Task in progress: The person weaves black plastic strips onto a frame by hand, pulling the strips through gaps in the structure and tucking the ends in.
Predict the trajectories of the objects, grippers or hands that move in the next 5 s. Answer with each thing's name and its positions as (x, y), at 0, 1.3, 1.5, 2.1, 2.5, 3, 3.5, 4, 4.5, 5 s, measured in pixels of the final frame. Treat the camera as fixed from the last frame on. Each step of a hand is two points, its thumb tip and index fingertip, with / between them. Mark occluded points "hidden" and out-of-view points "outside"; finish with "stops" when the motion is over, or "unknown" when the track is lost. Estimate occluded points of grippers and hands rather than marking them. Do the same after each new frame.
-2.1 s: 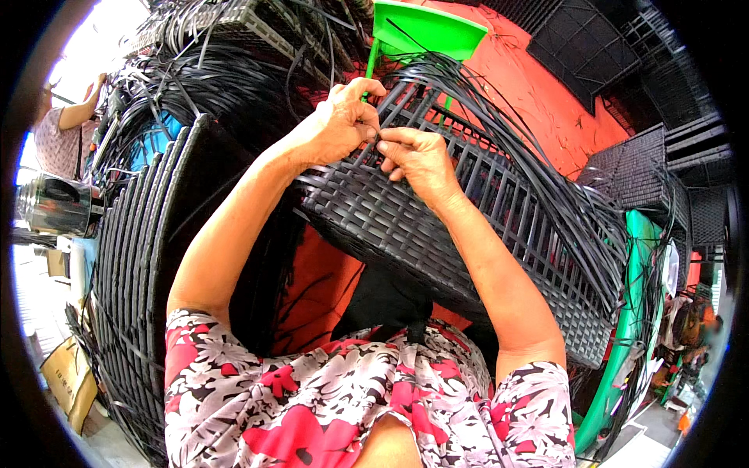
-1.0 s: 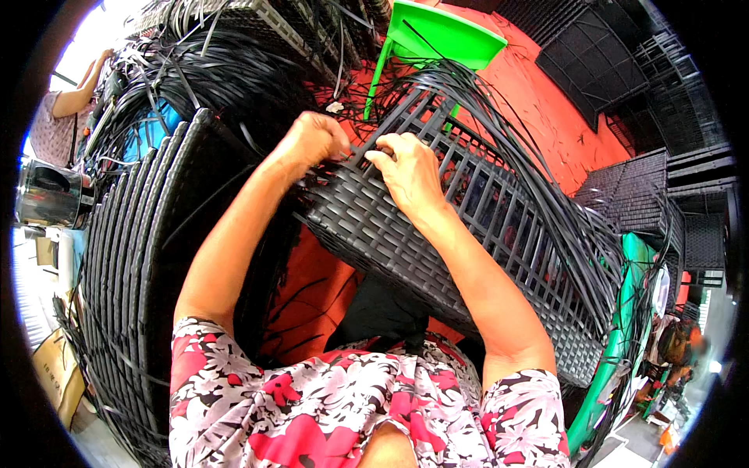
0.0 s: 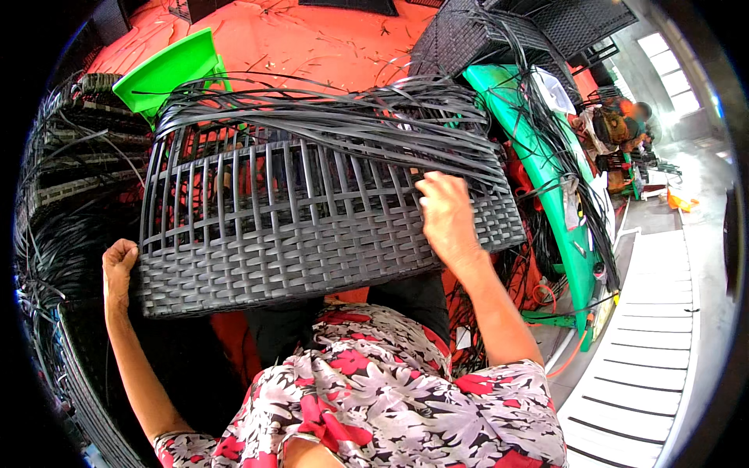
black woven wicker frame: (322, 205) (321, 204) (312, 202) (339, 201) (342, 195) (362, 192) (365, 185) (380, 189) (398, 188) (402, 191)
black plastic strip: (298, 201) (301, 207) (294, 209) (319, 208) (315, 209) (341, 207) hidden hidden hidden hidden
black plastic strip: hidden hidden hidden (377, 158) (390, 162) (388, 162) (469, 168) (483, 178) (399, 201) (407, 195)
left hand: (135, 249)/(135, 253) (126, 249)/(127, 248) (127, 249)/(129, 249) (113, 258)/(111, 256) (115, 267)/(113, 265) (148, 224)/(143, 206) (444, 189)/(458, 182) (445, 180)/(456, 173) (374, 216)/(391, 206) (348, 197)/(377, 173)
right hand: (423, 202)/(421, 186) (455, 191)/(448, 185) (455, 187)/(446, 177) (490, 164)/(485, 159) (500, 182)/(502, 174) (468, 200)/(474, 186) (482, 175)/(487, 174) (531, 173)/(526, 176) (407, 227)/(414, 198) (441, 202)/(444, 203)

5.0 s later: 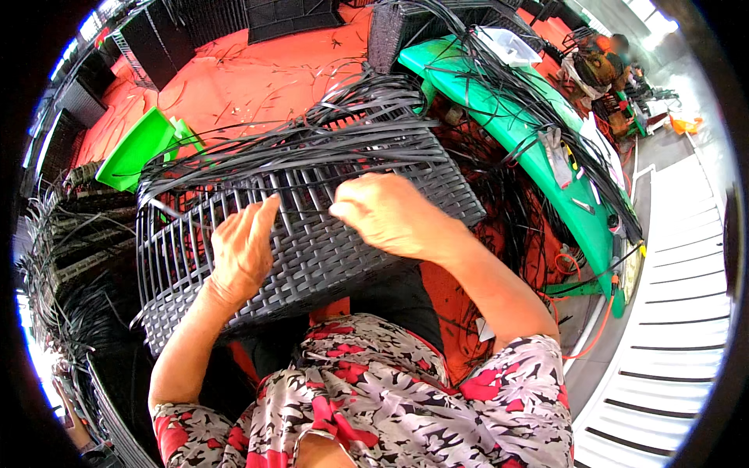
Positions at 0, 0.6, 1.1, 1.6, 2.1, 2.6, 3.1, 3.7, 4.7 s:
black woven wicker frame: (302, 211) (296, 216) (299, 215) (299, 215) (299, 215) (301, 207) (302, 208) (300, 209) (286, 214)
black plastic strip: (307, 213) (400, 209) (431, 255) (463, 290) (412, 265) (413, 211) (396, 220) (404, 217) (335, 185)
left hand: (260, 231)/(272, 203) (260, 258)/(262, 258) (308, 272)/(310, 273) (437, 294)/(438, 287) (384, 270)/(379, 270) (388, 194)/(383, 190) (385, 178)/(386, 176) (357, 204)/(359, 195) (316, 197)/(318, 193)
right hand: (337, 210)/(350, 209) (552, 165)/(548, 160) (548, 204)/(542, 201) (440, 291)/(445, 252) (439, 258)/(443, 240) (438, 175)/(442, 172) (421, 159)/(421, 155) (384, 187)/(387, 186) (352, 181)/(353, 183)

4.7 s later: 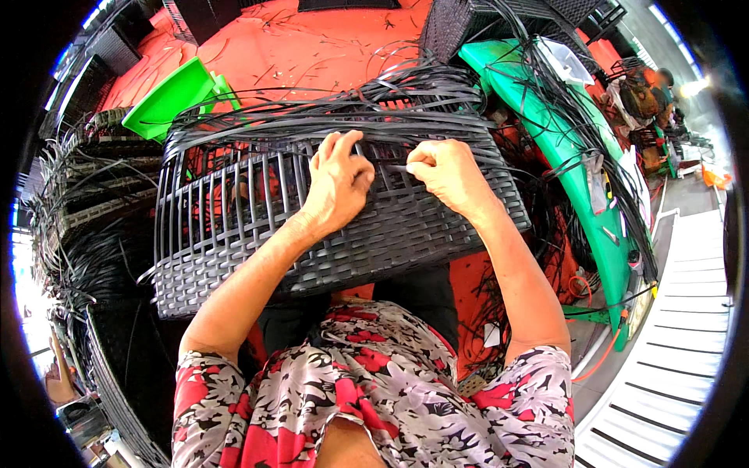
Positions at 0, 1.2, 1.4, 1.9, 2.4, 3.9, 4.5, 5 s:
black woven wicker frame: (334, 187) (324, 192) (326, 193) (323, 195) (312, 197) (297, 202) (285, 205) (282, 207)
black plastic strip: (392, 167) (351, 185) (338, 177) (321, 193) (297, 189) (239, 208) (211, 206) (198, 216)
left hand: (369, 176)/(372, 172) (340, 189)/(341, 184) (333, 178)/(331, 177) (316, 198)/(320, 193) (275, 201)/(282, 192) (224, 216)/(228, 208) (199, 215)/(200, 206) (198, 222)/(196, 219)
right hand: (412, 167)/(411, 169) (361, 179)/(357, 170) (342, 179)/(337, 176) (327, 192)/(330, 187) (308, 191)/(311, 183) (246, 208)/(248, 201) (220, 209)/(223, 209) (199, 214)/(192, 205)

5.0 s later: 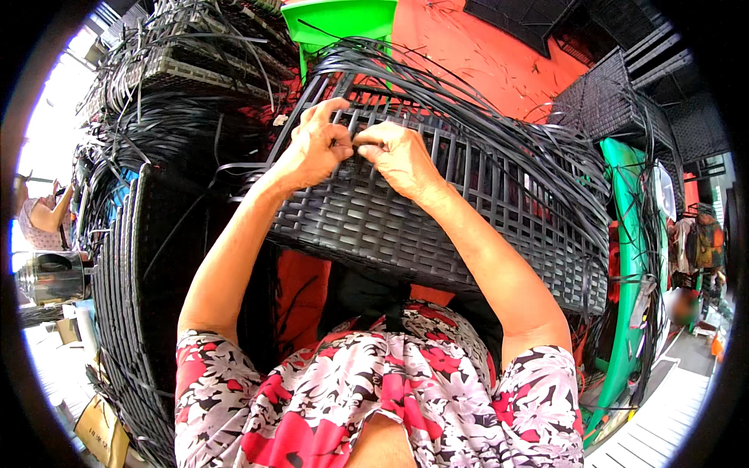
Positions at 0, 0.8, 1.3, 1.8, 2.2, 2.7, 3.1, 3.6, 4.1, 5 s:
black woven wicker frame: (433, 190) (426, 191) (414, 187) (421, 180) (402, 181) (396, 182) (355, 177) (328, 179) (335, 177) (466, 201)
black plastic strip: (353, 147) (330, 161) (304, 138) (298, 150) (256, 143) (275, 149) (271, 157) (264, 163) (252, 124) (408, 183)
left hand: (346, 152)/(344, 148) (317, 164)/(323, 155) (287, 137)/(288, 131) (292, 146)/(298, 141) (177, 101)/(174, 99) (245, 140)/(251, 115) (254, 151)/(254, 137) (243, 169)/(250, 169) (280, 140)/(275, 147) (239, 130)/(232, 145)
right hand: (361, 147)/(357, 134) (338, 156)/(341, 153) (313, 140)/(316, 140) (301, 150)/(305, 146) (348, 166)/(347, 156) (351, 170)/(347, 155) (326, 143)/(323, 139) (272, 147)/(265, 138) (248, 134)/(248, 129) (454, 268)/(482, 229)

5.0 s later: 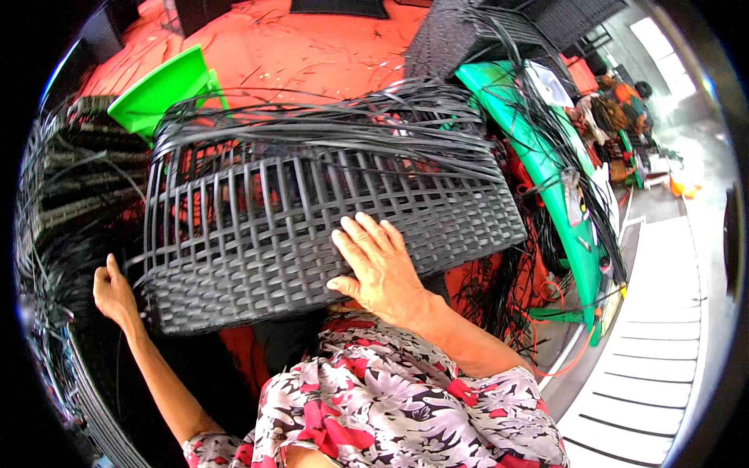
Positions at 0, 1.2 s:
black plastic strip: (275, 216) (302, 250)
left hand: (116, 253)/(119, 268) (399, 330)/(410, 262)
right hand: (334, 284)/(344, 232) (445, 279)/(464, 233)

